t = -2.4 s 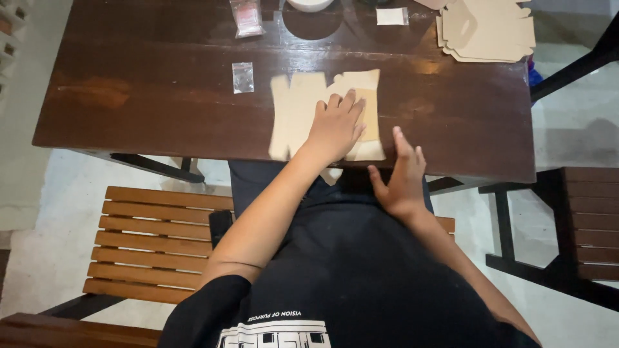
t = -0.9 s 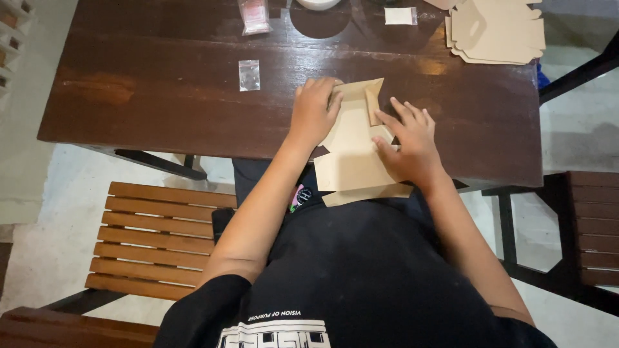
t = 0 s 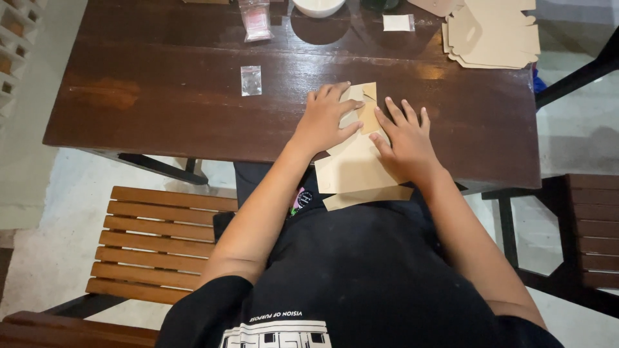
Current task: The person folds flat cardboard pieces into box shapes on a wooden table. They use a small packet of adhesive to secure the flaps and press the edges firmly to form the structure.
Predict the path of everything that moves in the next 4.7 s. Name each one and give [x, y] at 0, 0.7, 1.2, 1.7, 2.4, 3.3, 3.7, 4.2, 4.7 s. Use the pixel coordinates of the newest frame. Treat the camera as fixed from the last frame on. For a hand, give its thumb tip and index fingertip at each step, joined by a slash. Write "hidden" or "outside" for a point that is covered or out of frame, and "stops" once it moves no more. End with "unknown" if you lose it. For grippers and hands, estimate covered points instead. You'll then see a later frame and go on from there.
left hand: [360, 125]/[361, 109] [360, 125]/[360, 109] [359, 126]/[361, 109] [361, 126]/[360, 108] [360, 126]/[361, 109] [352, 105]/[342, 113] [356, 127]/[354, 104] stops
right hand: [371, 135]/[375, 112] [358, 161]/[370, 123] [354, 138]/[374, 99] [356, 160]/[377, 120] [358, 147]/[375, 111] [359, 142]/[375, 107] [365, 141]/[377, 112] [364, 156]/[379, 123] [360, 148]/[375, 112]

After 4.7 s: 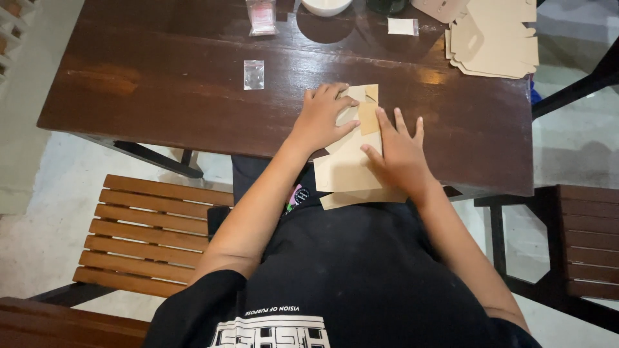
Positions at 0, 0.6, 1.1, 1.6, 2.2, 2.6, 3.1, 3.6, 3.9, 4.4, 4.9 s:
flat brown cardboard box blank: [355, 146] [354, 143] [353, 134] [352, 132] [356, 138] stops
left hand: [357, 123]/[356, 106] [333, 140]/[310, 112] [345, 128]/[329, 94] [350, 132]/[332, 103] [347, 143]/[340, 110] [340, 161]/[342, 125] [342, 141]/[342, 107] [346, 153]/[341, 120] [355, 157]/[342, 118] [369, 144]/[342, 106] [365, 153]/[338, 115]
right hand: [361, 147]/[377, 112] [364, 145]/[378, 114] [363, 139]/[377, 114] [356, 129]/[373, 102] [349, 145]/[345, 113] [344, 146]/[345, 114] stops

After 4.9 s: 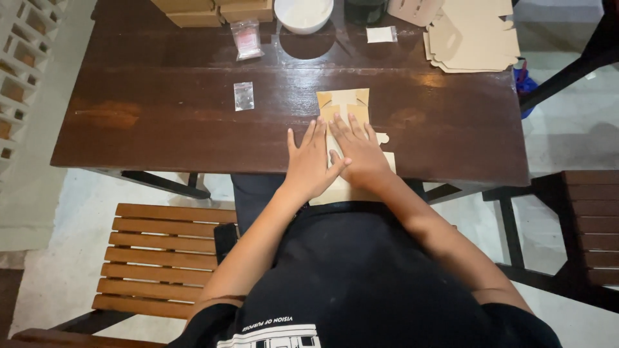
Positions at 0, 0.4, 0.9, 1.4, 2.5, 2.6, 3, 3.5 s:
left hand: [352, 160]/[324, 126] [351, 160]/[326, 126] [357, 143]/[328, 113] [354, 166]/[326, 129] [353, 167]/[325, 130] [352, 164]/[324, 127] [354, 146]/[326, 115] [358, 174]/[326, 134]

